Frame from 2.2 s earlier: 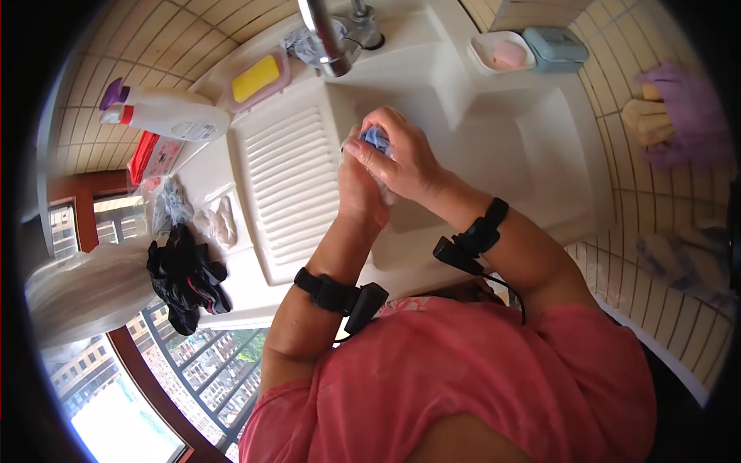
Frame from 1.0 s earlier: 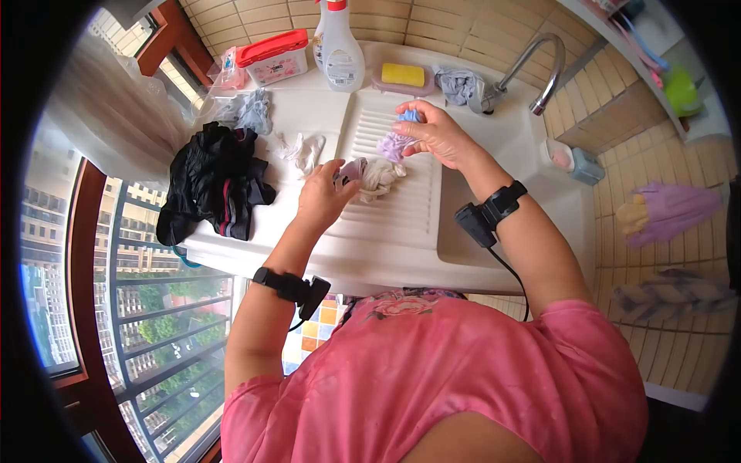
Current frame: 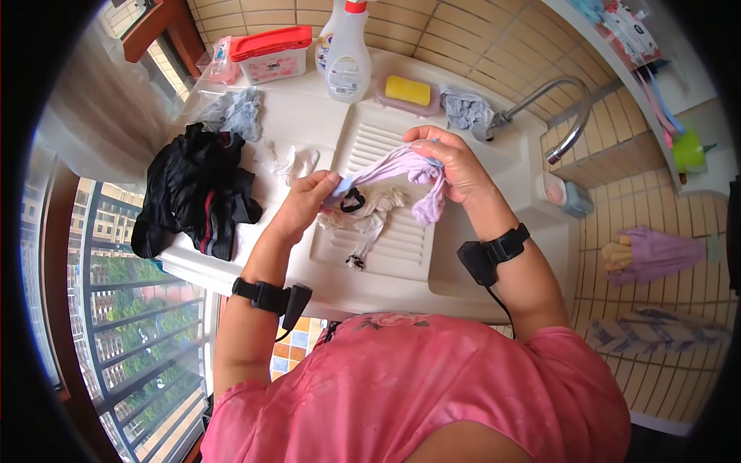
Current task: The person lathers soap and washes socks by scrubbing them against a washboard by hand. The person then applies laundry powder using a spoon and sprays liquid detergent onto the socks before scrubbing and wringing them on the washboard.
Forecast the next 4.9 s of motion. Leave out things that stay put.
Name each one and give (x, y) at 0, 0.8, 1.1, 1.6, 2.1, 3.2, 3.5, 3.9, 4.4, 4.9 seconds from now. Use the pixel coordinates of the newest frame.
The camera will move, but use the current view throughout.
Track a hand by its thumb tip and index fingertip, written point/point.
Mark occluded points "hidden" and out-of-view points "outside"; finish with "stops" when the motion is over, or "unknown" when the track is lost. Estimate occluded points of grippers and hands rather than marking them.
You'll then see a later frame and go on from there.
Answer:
lilac and blue socks: (405, 174) (369, 196) (369, 184) (377, 172) (369, 178) (353, 190) (398, 179) (385, 165) (355, 162) (335, 157)
left hand: (340, 178)/(345, 179) (348, 167)/(358, 168) (343, 176)/(352, 172) (336, 172)/(339, 172) (338, 191)/(340, 182) (340, 177)/(363, 177) (323, 169)/(331, 175) (333, 122)/(353, 116) (328, 122)/(373, 129) (301, 125)/(351, 122)
right hand: (416, 144)/(409, 140) (383, 179)/(381, 169) (387, 156)/(382, 155) (391, 142)/(378, 142) (408, 139)/(405, 136) (368, 198)/(360, 186) (410, 154)/(405, 152) (414, 137)/(399, 135) (372, 96)/(368, 96) (344, 156)/(346, 137)

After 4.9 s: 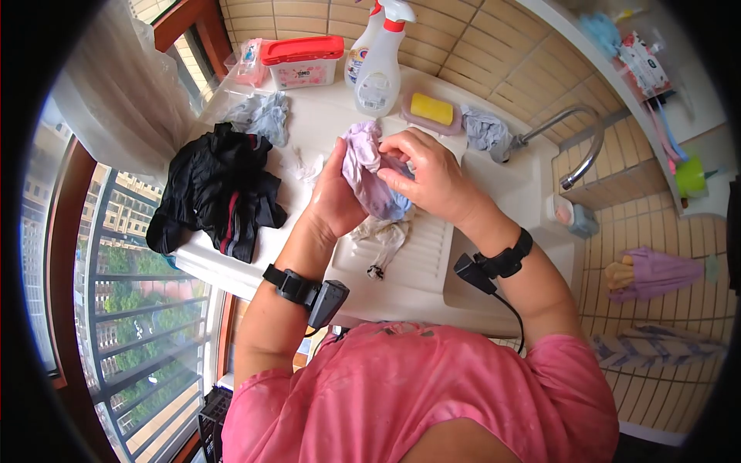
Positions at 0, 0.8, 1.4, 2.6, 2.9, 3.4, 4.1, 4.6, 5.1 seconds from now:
lilac and blue socks: (373, 171) (326, 166) (297, 139) (290, 127) (293, 129) (304, 128) (306, 147) (303, 154) (308, 157)
laundry powder box with red lid: (302, 64) (293, 57) (293, 67) (311, 99) (306, 97) (313, 94) stops
small metal spoon: hidden hidden hidden hidden (331, 115) (323, 107) (313, 98) (304, 98) (305, 100)
left hand: (340, 137)/(389, 139) (308, 140)/(324, 147) (288, 120)/(303, 123) (312, 108)/(309, 109) (315, 105)/(313, 107) (324, 105)/(325, 109) (277, 129)/(306, 115) (275, 132)/(302, 119) (275, 136)/(304, 123)
right hand: (384, 172)/(388, 153) (321, 70)/(319, 64) (308, 72)/(308, 64) (341, 51)/(342, 50) (315, 46)/(311, 44) (328, 83)/(329, 82) (324, 91)/(323, 93) (313, 92)/(314, 96) (306, 95)/(308, 100)

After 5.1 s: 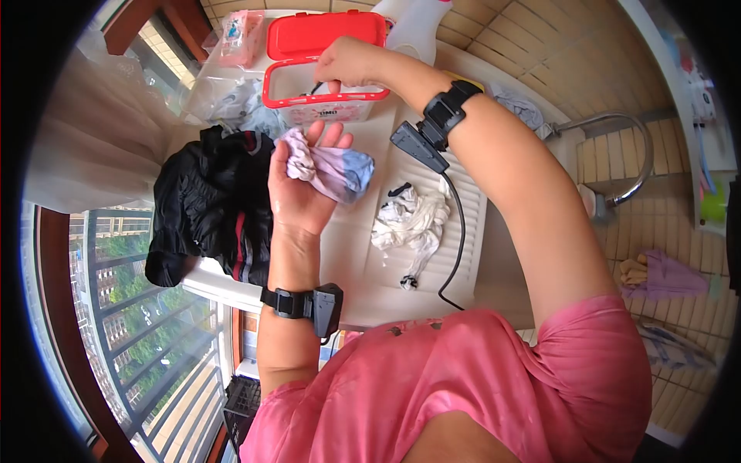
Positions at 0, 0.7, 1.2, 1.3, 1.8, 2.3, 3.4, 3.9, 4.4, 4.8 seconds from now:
lilac and blue socks: (329, 167) (336, 161) (407, 196) (415, 200) (410, 193) (383, 182) (421, 220) (426, 222) (455, 173) (447, 171)
small metal spoon: (315, 88) (337, 69) (421, 175) (430, 181) (413, 120) (359, 81) (373, 77) stops
left hand: (283, 142)/(319, 123) (289, 138)/(325, 119) (370, 155)/(395, 158) (380, 158)/(405, 162) (376, 154)/(399, 156) (351, 148)/(367, 153) (406, 220)/(394, 190) (397, 215)/(391, 199) (435, 166)/(424, 144) (405, 194)/(395, 180)
right hand: (315, 80)/(317, 85) (369, 50)/(362, 60) (456, 163)/(443, 163) (467, 171)/(453, 169) (461, 116)/(443, 118) (367, 67)/(368, 52) (442, 212)/(443, 191) (451, 214)/(447, 203) (479, 167)/(475, 160) (448, 204)/(447, 193)

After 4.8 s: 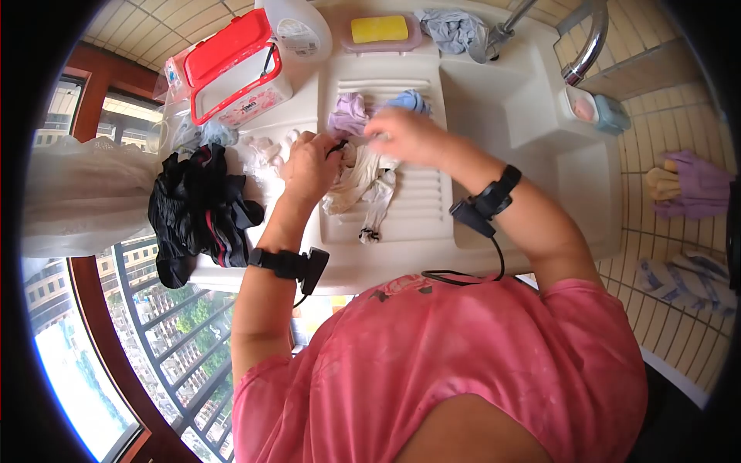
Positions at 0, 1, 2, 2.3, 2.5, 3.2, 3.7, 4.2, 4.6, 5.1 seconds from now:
lilac and blue socks: (365, 111) (372, 113) (376, 122) (361, 124) stops
white sock with dark cuff: (339, 149) (359, 127) (345, 128) (321, 155) (318, 173) (302, 173) (339, 163) (319, 158) (315, 170) (281, 164)
plain white sock: hidden hidden hidden hidden (372, 180) (340, 176) (344, 134) (376, 103) (315, 137) (361, 129)
left hand: (336, 149)/(327, 139) (369, 137)/(361, 129) (354, 132)/(346, 121) (332, 168)/(321, 138) (323, 185)/(315, 154) (296, 163)/(313, 154) (320, 157)/(327, 139) (324, 159)/(334, 156) (351, 183)/(351, 176) (303, 167)/(302, 158)
right hand: (376, 145)/(376, 133) (370, 83)/(372, 78) (390, 102)/(387, 91) (388, 143)/(384, 137) (398, 172)/(399, 165) (345, 159)/(339, 147) (354, 107)/(347, 117) (384, 61)/(367, 69) (299, 96)/(287, 97) (367, 120)/(350, 117)

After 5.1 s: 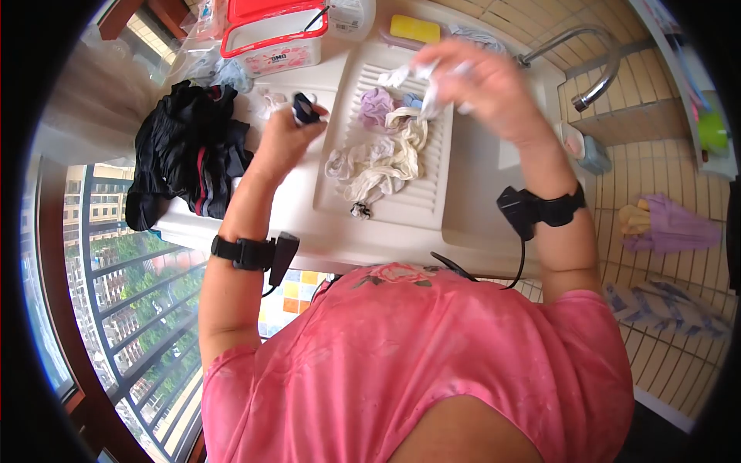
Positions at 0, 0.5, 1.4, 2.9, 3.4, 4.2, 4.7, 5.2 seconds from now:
white sock with dark cuff: (304, 112) (310, 131) (328, 154) (335, 116) (361, 128) (352, 120) (364, 132) (404, 143)
plain white sock: (426, 83) (389, 116) (447, 144) (448, 167) (454, 146) (444, 156) (476, 145) (490, 168)
cream socks: (388, 160) (388, 160) (388, 164) (374, 142) (415, 131) (403, 124) (431, 92) (450, 173)
left hand: (322, 124)/(322, 116) (329, 143)/(332, 137) (334, 163)/(324, 157) (341, 114)/(357, 114) (386, 138)/(390, 121) (376, 111)/(379, 100) (385, 115)/(391, 109) (431, 175)/(430, 151)
right hand: (436, 77)/(418, 71) (418, 106)/(409, 102) (431, 109)/(426, 103) (407, 148)/(392, 137) (437, 93)/(422, 98) (419, 114)/(420, 104) (473, 93)/(468, 91) (471, 138)/(468, 132)

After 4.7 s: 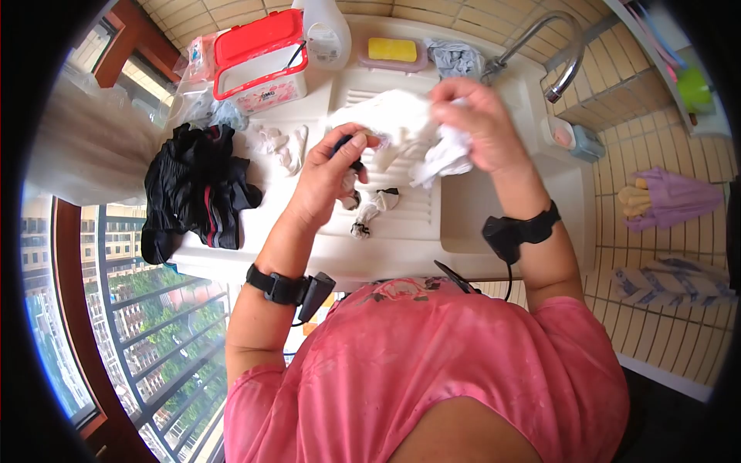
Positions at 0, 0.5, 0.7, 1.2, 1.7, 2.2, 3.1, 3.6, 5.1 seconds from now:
white sock with dark cuff: (347, 157) (385, 163) (387, 152) (328, 163) (390, 122) (307, 147) (326, 180) (347, 205) (387, 124)
white sock with dark cuff: (373, 208) (373, 208) (373, 208) (373, 208) (373, 208) (373, 208) (436, 122) (394, 117) (400, 121)
plain white sock: (446, 155) (463, 174) (464, 166) (466, 142) (430, 116) (373, 149) (412, 144) stops
cream socks: (388, 116) (419, 184) (428, 152) (371, 160) (365, 166) (356, 173) stops
left hand: (363, 139)/(370, 133) (413, 188)/(411, 166) (408, 170)/(402, 158) (339, 171)/(333, 161) (426, 133)/(410, 111) (326, 150)/(309, 137) (345, 187)/(348, 177) (361, 150)/(374, 155) (374, 160)/(360, 128)
right hand: (435, 106)/(433, 106) (443, 148)/(439, 144) (458, 142)/(447, 135) (438, 95)/(429, 93) (413, 77)/(400, 76) (363, 129)/(362, 117) (453, 88)/(454, 88) (440, 111)/(417, 82) (401, 116)/(398, 111)

